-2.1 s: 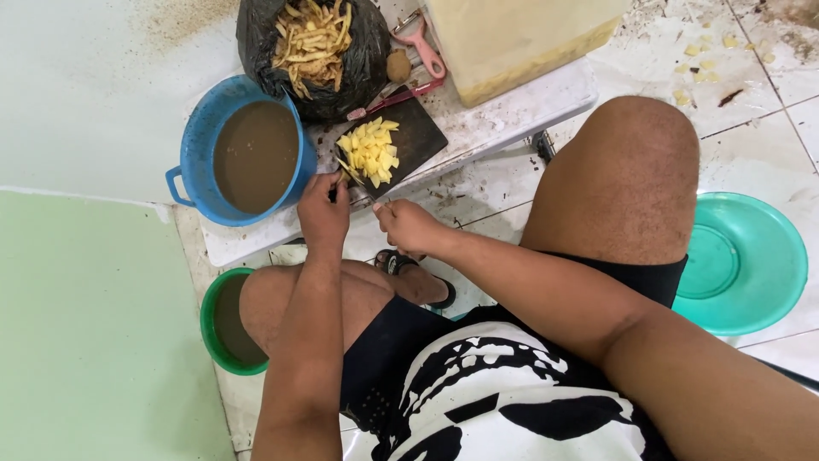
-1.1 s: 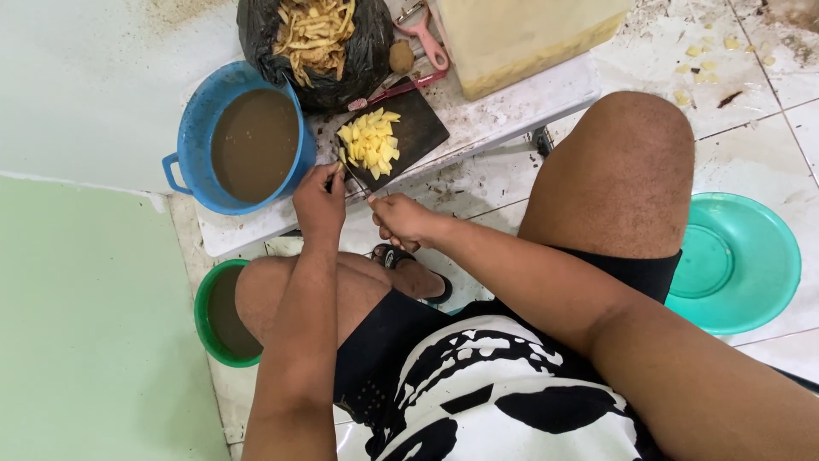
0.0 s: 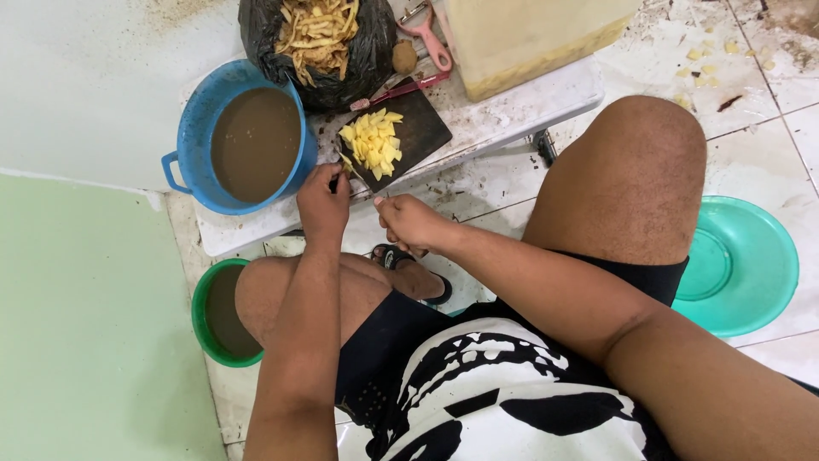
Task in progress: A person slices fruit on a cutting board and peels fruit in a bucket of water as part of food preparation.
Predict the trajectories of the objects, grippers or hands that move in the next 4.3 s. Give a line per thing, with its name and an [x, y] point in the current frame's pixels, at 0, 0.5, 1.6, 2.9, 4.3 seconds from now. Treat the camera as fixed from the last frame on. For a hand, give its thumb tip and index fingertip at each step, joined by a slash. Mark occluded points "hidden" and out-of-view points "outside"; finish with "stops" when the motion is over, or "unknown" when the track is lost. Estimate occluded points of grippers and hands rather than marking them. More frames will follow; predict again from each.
kitchen knife: [361, 183] [359, 183] [395, 177] [366, 192] [364, 189]
left hand: [338, 173]/[338, 167] [339, 172]/[339, 166] [399, 178]/[377, 149] [336, 173]/[337, 163] [336, 174]/[337, 166]
right hand: [382, 198]/[381, 227] [377, 199]/[377, 224] [403, 197]/[416, 183] [386, 211]/[385, 239] [384, 207]/[383, 234]

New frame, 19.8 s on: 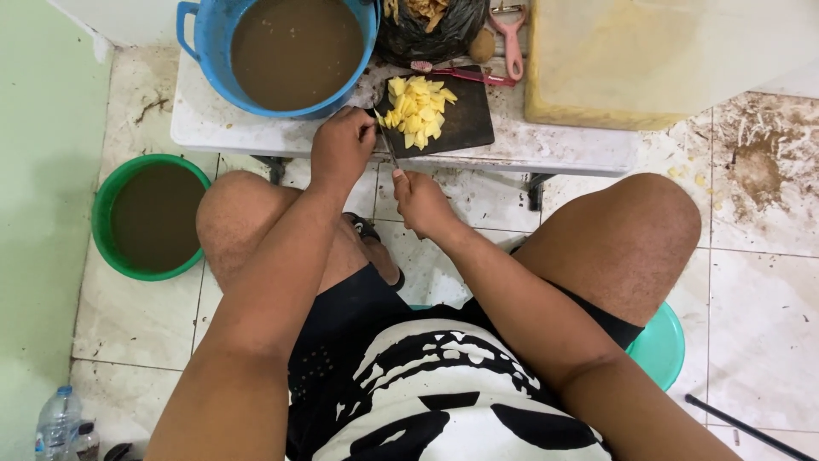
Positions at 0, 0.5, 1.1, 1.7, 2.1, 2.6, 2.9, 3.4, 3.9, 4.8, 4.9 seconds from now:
kitchen knife: [388, 143] [388, 141] [384, 141] [387, 140] [385, 142] [383, 139] [387, 137] [386, 139] [383, 138] [464, 115] [464, 123]
left hand: [368, 126]/[370, 124] [370, 128]/[370, 126] [367, 127]/[369, 125] [369, 126]/[368, 125] [369, 128]/[368, 128] [368, 126]/[368, 123] [368, 125]/[370, 122] [367, 128]/[369, 127] [366, 124]/[368, 122] [414, 122]/[421, 94] [437, 148]/[450, 113]
right hand: [400, 168]/[394, 199] [402, 167]/[391, 199] [397, 165]/[388, 196] [401, 164]/[389, 195] [397, 165]/[387, 198] [394, 163]/[386, 195] [399, 161]/[389, 193] [398, 162]/[389, 195] [394, 163]/[386, 194] [468, 143]/[486, 153] [471, 149]/[487, 157]

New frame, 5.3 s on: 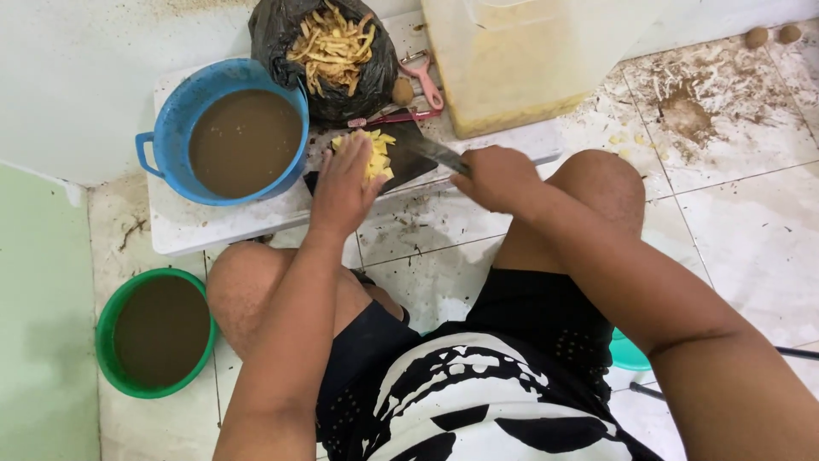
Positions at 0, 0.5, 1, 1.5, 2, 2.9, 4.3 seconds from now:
kitchen knife: [435, 152] [430, 140] [424, 128] [424, 124] [436, 131] [481, 106] outside
black cutting board: [385, 158] [383, 157] [381, 169] [381, 171] [381, 182] [359, 145] outside
pile of yellow fruit slices: [367, 154] [361, 164] [361, 164] [359, 175] [360, 186] [335, 154] outside
left hand: [387, 172]/[370, 140] [335, 197]/[322, 166] [329, 204]/[324, 180] [333, 205]/[320, 177] [350, 230]/[323, 200] [310, 184]/[309, 189] outside
right hand: [455, 178]/[471, 181] [449, 173]/[460, 178] [446, 154]/[454, 144] [444, 154]/[453, 147] [453, 160]/[457, 157] [501, 147]/[495, 158] outside

